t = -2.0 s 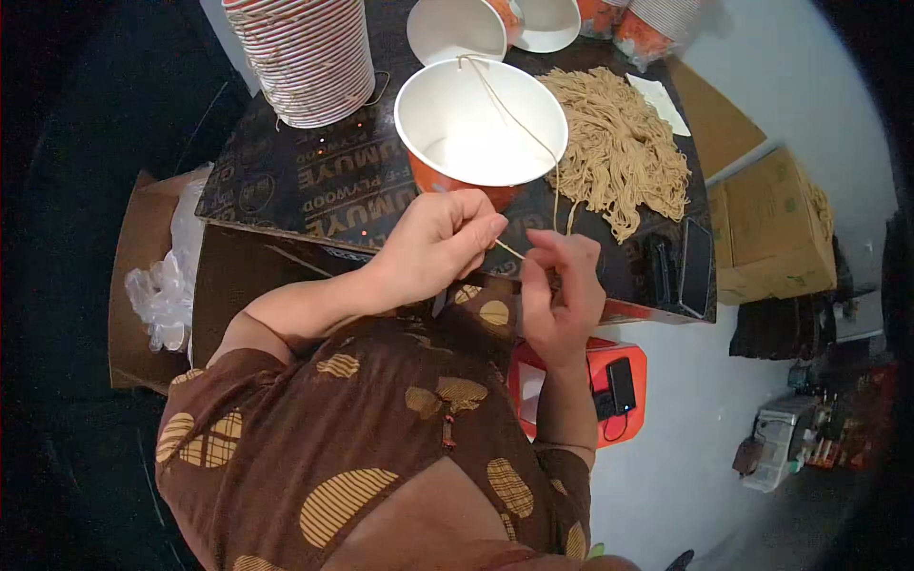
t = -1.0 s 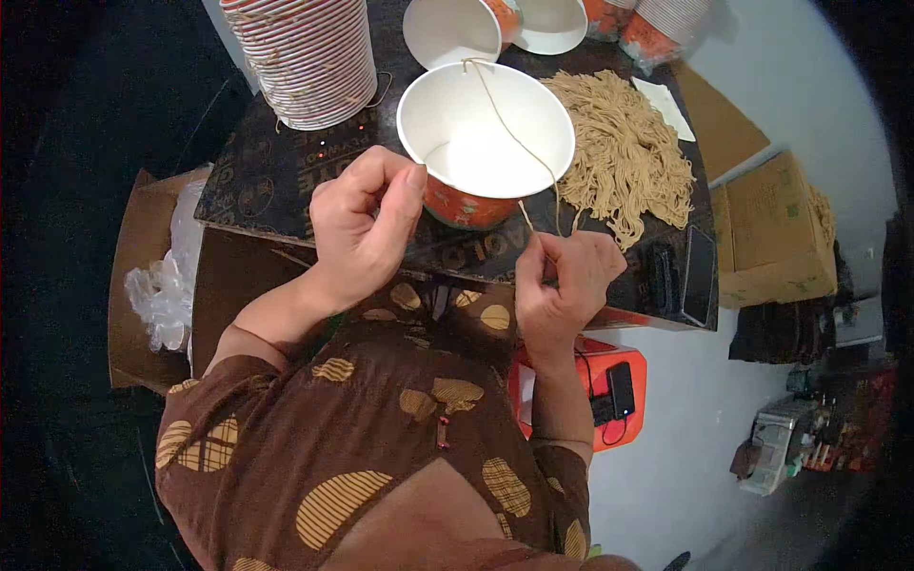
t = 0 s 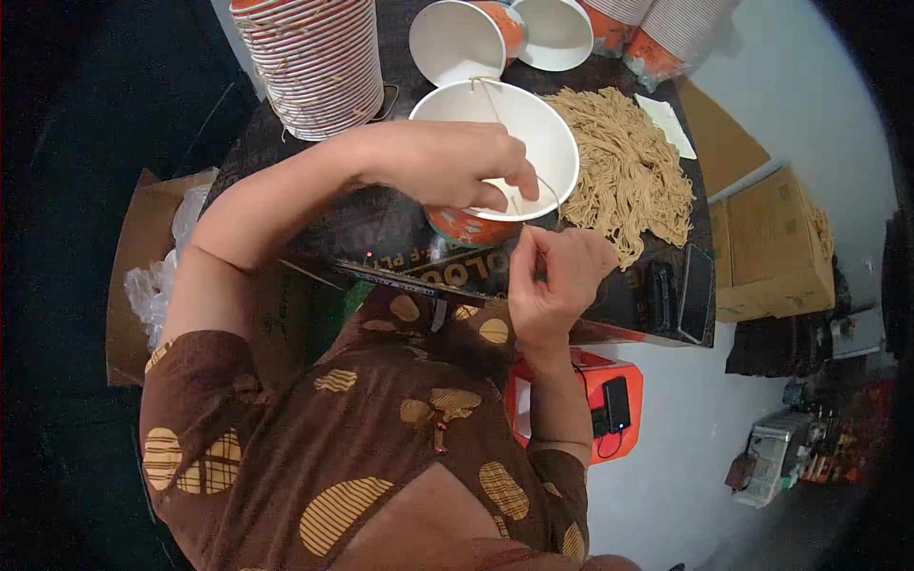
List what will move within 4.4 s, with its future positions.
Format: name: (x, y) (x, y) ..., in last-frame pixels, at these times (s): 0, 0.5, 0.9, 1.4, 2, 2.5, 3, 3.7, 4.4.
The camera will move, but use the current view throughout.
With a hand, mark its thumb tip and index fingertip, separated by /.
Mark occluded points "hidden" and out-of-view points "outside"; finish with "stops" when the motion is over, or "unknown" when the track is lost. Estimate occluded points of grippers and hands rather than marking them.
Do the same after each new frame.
orange paper bucket with white inside: (493, 157) (488, 162) (492, 170) (507, 180) (506, 176) (510, 184) stops
piece of tan twine: (544, 184) (545, 190) (553, 188) (539, 201) (543, 196) (551, 203) (550, 208) (548, 209) (535, 219)
left hand: (507, 204)/(529, 195) (507, 211)/(485, 208) (528, 226)/(503, 222) (527, 240)/(522, 241) (549, 234)/(535, 232) (539, 233)/(537, 235) (548, 240)/(536, 230) (537, 239)/(537, 235) (524, 239)/(525, 218)
right hand: (522, 238)/(531, 238) (533, 249)/(541, 249) (517, 251)/(528, 249) (548, 213)/(560, 210) (585, 197)/(599, 175) (549, 245)/(564, 227) (553, 236)/(558, 235) (548, 256)/(546, 248) (545, 241)/(546, 237)

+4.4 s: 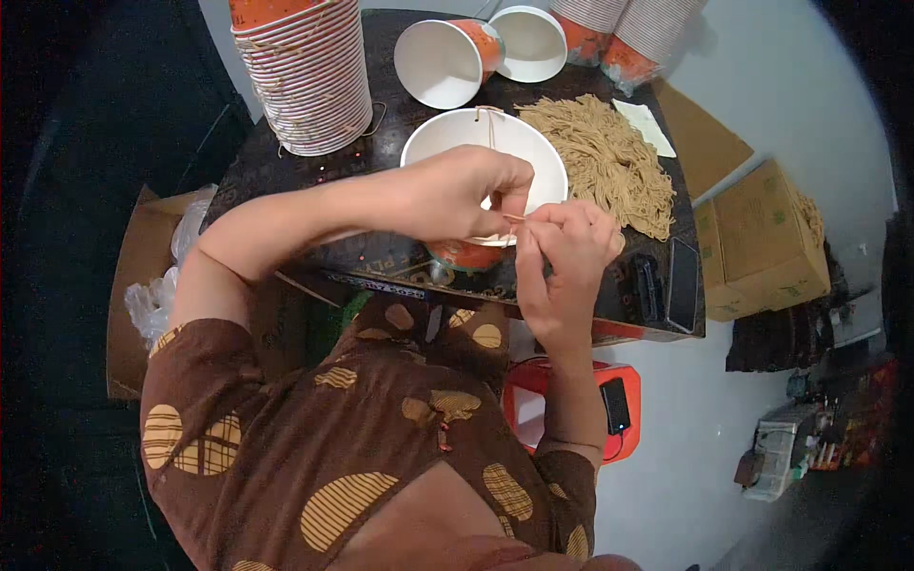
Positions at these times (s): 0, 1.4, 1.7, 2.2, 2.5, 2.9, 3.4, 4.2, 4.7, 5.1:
orange paper bucket with white inside: (483, 184) (479, 174) (472, 177) (473, 177) (471, 177) (470, 178) (467, 180) (456, 177) stops
piece of tan twine: (511, 216) (490, 187) (478, 179) (477, 180) (481, 190) (480, 201) (479, 198) (461, 182) (471, 186) (484, 186)
left hand: (503, 234)/(502, 215) (484, 240)/(494, 229) (474, 236)/(474, 223) (476, 236)/(469, 225) (475, 222)/(464, 212) (476, 196)/(462, 194) (472, 204)/(467, 192) (447, 214)/(435, 207) (425, 227)/(418, 220) (421, 248)/(421, 236)
right hand: (523, 236)/(524, 232) (502, 232)/(501, 227) (503, 229)/(503, 227) (498, 228)/(496, 224) (503, 232)/(511, 228) (479, 260)/(482, 256) (492, 240)/(494, 228) (471, 234)/(472, 222) (462, 233)/(466, 226) (463, 227)/(468, 231)

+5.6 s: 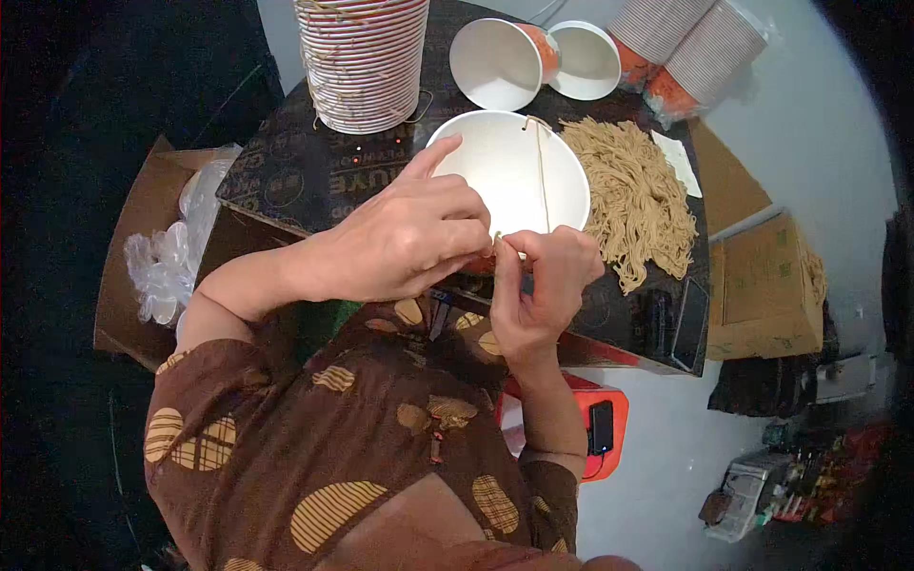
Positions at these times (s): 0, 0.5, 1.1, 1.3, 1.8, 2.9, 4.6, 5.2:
orange paper bucket with white inside: (507, 187) (506, 189) (497, 185) (496, 185) (496, 186) (495, 193) outside outside
piece of tan twine: (546, 207) (540, 211) (538, 208) (535, 208) (551, 208) (552, 207) hidden outside
left hand: (464, 258)/(471, 250) (477, 249)/(484, 241) (476, 233)/(482, 221) (481, 251)/(491, 233) (477, 243)/(469, 244) (455, 275)/(439, 276) unknown
right hand: (505, 244)/(512, 243) (499, 254)/(502, 246) (506, 248)/(510, 254) (506, 246)/(509, 253) (534, 249)/(533, 230) (562, 212)/(565, 213) (581, 274)/(571, 273) (577, 276)/(567, 274)

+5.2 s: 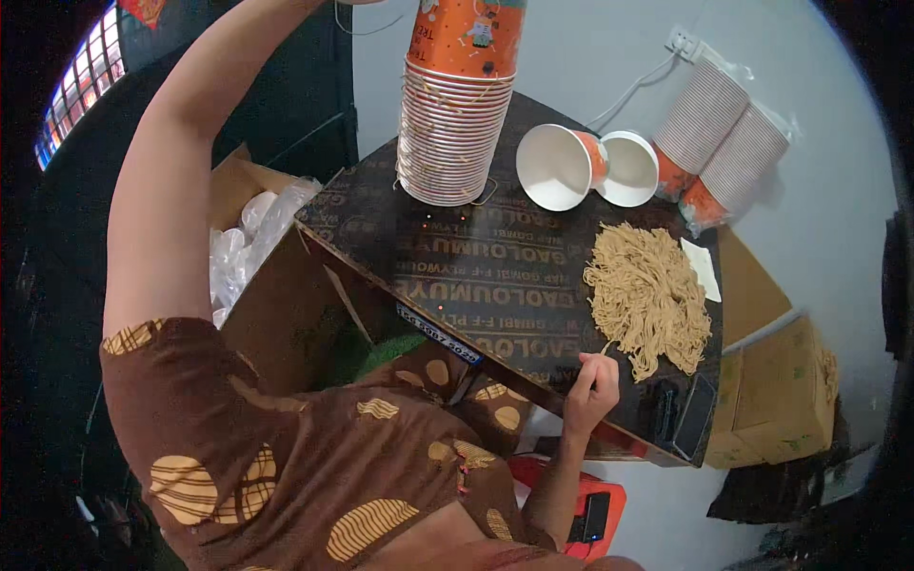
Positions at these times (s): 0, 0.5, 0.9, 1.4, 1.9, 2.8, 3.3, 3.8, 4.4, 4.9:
orange paper bucket with white inside: (397, 20) (468, 19) (456, 52) (465, 54) (465, 54) hidden hidden hidden hidden hidden
orange paper bucket with white inside: (561, 166) (561, 166) (561, 166) (561, 166) (561, 166) (554, 237) (551, 249) stops
left hand: outside outside (539, 10)/outside outside (562, 118)/(573, 111) (543, 182)/(533, 180) (524, 172)/(521, 171) (476, 229)/(471, 240) (479, 293)/(470, 306) (475, 297)/(466, 310)
right hand: (595, 360)/(587, 358) (596, 363)/(587, 362) (593, 361)/(584, 362) (589, 362)/(582, 363) (591, 362)/(583, 364) (607, 363)/(606, 359) (631, 339)/(629, 327) (630, 358)/(633, 355) (632, 318)/(632, 320) (614, 328)/(616, 338)

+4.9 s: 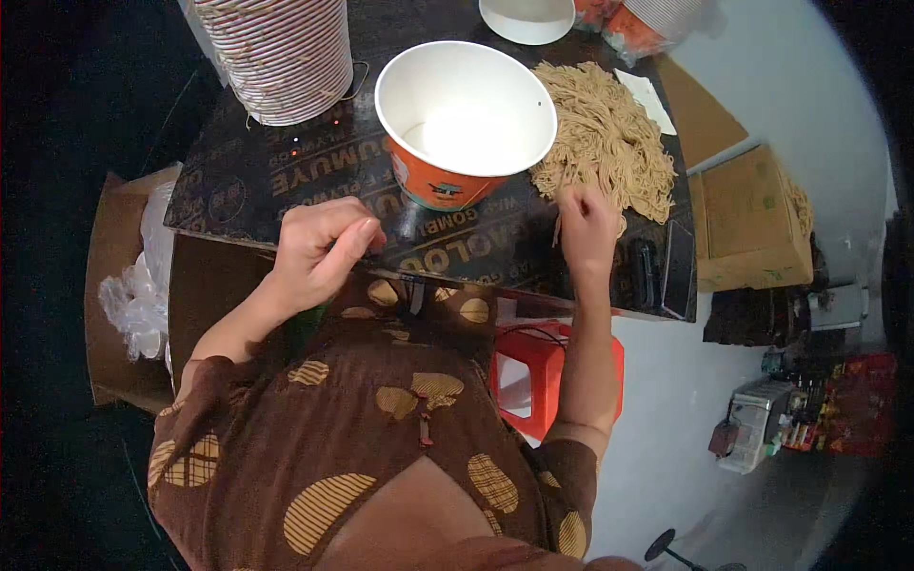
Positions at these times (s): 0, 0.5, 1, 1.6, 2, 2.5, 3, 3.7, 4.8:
orange paper bucket with white inside: (463, 120) (463, 120) (463, 120) (463, 120) (463, 120) (463, 120) (463, 120) (448, 140) (446, 141)
piece of tan twine: (557, 226) (545, 236) (511, 246) (530, 260) (452, 299) (471, 295) (446, 319) (465, 296) (464, 300)
left hand: (371, 223)/(369, 240) (503, 275)/(494, 260) (501, 254)/(481, 274) (477, 315)/(486, 320) (375, 369)/(364, 366) (454, 301)/(433, 301) (471, 196)/(473, 177) (441, 207)/(439, 198) (481, 182)/(499, 169)
right hand: (564, 191)/(569, 201) (533, 251)/(531, 262) (518, 246)/(519, 223) (560, 170)/(586, 140) (587, 178)/(601, 150) (483, 298)/(471, 289) (435, 423)/(436, 425) (510, 234)/(512, 244) (500, 205)/(503, 216)

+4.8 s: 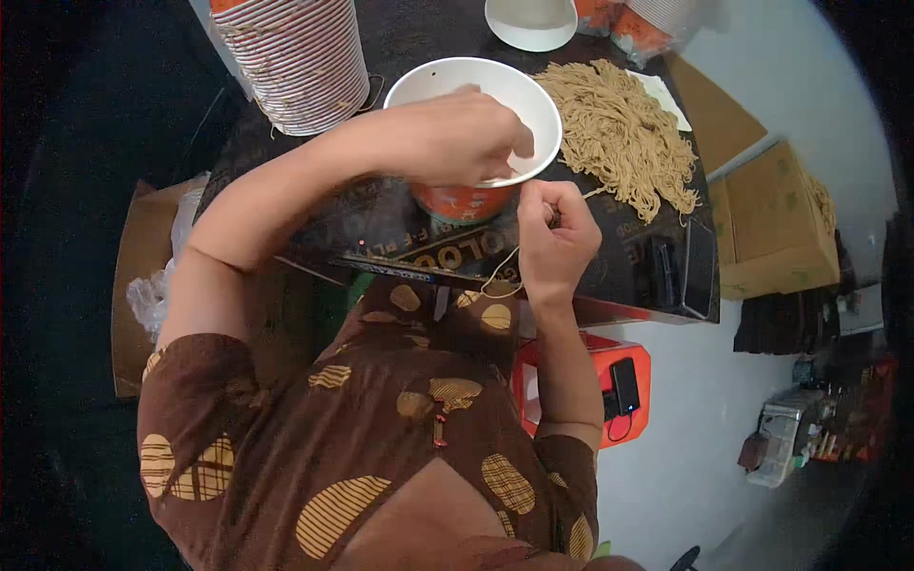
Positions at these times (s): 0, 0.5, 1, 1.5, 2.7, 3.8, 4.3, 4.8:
piece of tan twine: (493, 285) (522, 227) (513, 249) (542, 228) (502, 225) (496, 230) (491, 242) (484, 238)
left hand: (506, 163)/(523, 152) (502, 148)/(485, 155) (540, 178)/(531, 185) (528, 185)/(533, 184) (533, 192)/(526, 190) (519, 194)/(526, 188) (507, 202)/(518, 180) (491, 202)/(499, 177)
right hand: (526, 189)/(529, 200) (524, 219)/(517, 224) (542, 221)/(532, 226) (554, 230)/(547, 236) (562, 194)/(571, 168) (537, 201)/(549, 179) (519, 207)/(525, 185) (537, 185)/(515, 171)

